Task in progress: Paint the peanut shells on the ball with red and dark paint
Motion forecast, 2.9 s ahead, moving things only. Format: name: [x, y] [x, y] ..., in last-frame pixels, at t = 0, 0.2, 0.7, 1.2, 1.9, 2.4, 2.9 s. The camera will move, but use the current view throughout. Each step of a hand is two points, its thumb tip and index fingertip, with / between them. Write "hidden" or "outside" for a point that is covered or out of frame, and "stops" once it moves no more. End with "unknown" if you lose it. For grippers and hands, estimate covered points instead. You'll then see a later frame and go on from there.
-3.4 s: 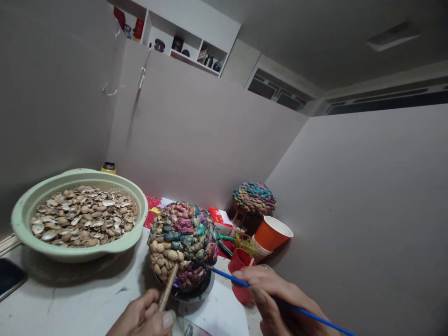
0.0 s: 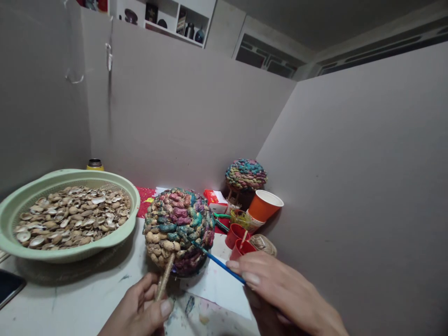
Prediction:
blue paintbrush: [239, 279] [285, 280] [275, 296] [271, 294] [272, 296] [265, 302] [271, 290]
right hand: [247, 285]/[240, 277] [247, 261]/[251, 253] [256, 273]/[247, 267] [258, 285]/[254, 284] [238, 274]/[233, 280] [237, 279]/[231, 288] [241, 273]/[235, 280]

